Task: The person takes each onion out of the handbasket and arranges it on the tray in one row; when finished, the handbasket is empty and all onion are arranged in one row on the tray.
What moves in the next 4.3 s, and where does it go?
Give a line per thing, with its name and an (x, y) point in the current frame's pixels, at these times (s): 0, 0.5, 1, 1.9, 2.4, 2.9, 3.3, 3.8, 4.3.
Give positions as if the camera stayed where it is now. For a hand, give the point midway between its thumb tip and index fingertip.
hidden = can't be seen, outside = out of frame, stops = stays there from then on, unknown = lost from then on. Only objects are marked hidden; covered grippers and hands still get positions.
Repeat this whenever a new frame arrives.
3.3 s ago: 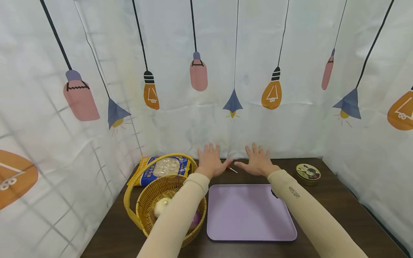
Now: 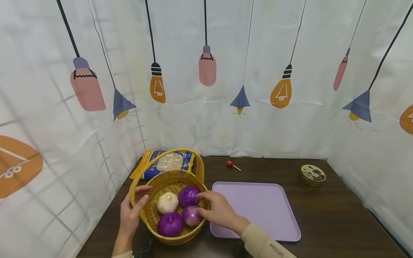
white and purple onion: (192, 216) (191, 214) (191, 215) (193, 206) (204, 199) (216, 193) (226, 192) (229, 193) (225, 193)
left hand: (138, 193) (140, 196) (138, 205) stops
right hand: (189, 206) (183, 216) (182, 219) (182, 208) (193, 200) (206, 193) (216, 194) (221, 194) (217, 194)

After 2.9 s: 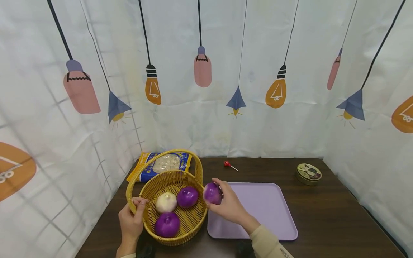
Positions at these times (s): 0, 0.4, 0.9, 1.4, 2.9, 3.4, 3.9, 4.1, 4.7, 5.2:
white and purple onion: (212, 193) (222, 192) (226, 193) (222, 193) (217, 193) stops
right hand: (203, 194) (213, 194) (218, 195) (214, 195) (210, 195) (211, 196) (218, 189) (216, 186) (197, 193) (184, 193)

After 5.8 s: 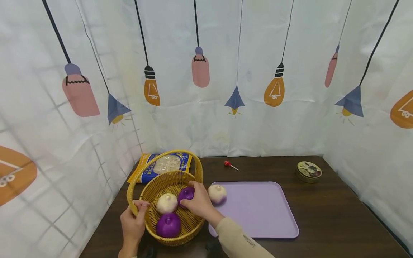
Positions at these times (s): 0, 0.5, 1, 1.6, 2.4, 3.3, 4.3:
purple onion: (187, 196) (185, 196) (183, 198) (182, 199) (185, 194) (208, 189) (234, 185)
right hand: (178, 194) (176, 195) (175, 199) (174, 200) (176, 195) (203, 189) (229, 185)

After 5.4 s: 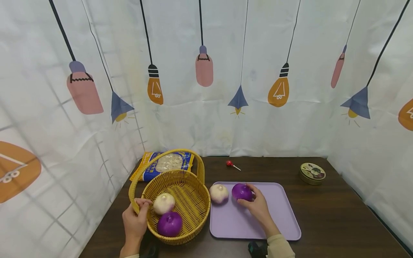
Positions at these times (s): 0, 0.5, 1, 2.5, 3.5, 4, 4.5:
right hand: (237, 194) (235, 195) (235, 196) (245, 189) (209, 198) (184, 207) (169, 213)

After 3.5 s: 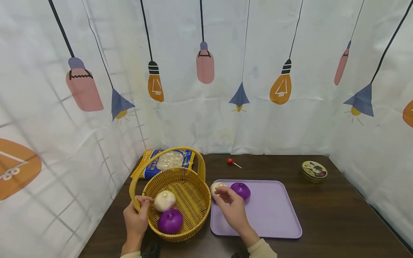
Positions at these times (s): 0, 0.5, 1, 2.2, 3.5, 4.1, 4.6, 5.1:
large purple onion: (170, 221) (170, 221) (170, 221) (170, 222) (175, 211) (195, 194) (223, 184) (240, 185)
right hand: (209, 196) (184, 205) (169, 211) (162, 225) (166, 214) (186, 195) (216, 186) (234, 186)

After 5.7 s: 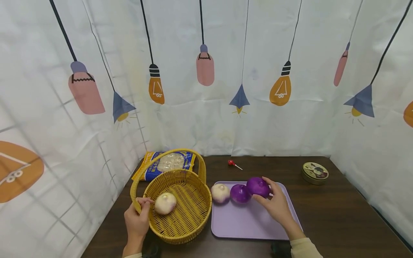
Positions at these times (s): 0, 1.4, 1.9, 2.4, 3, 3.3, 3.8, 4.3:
large purple onion: (258, 188) (265, 195) stops
right hand: (253, 189) (261, 196) (260, 196) (260, 196) (261, 196) (264, 193) (262, 191) (242, 198)

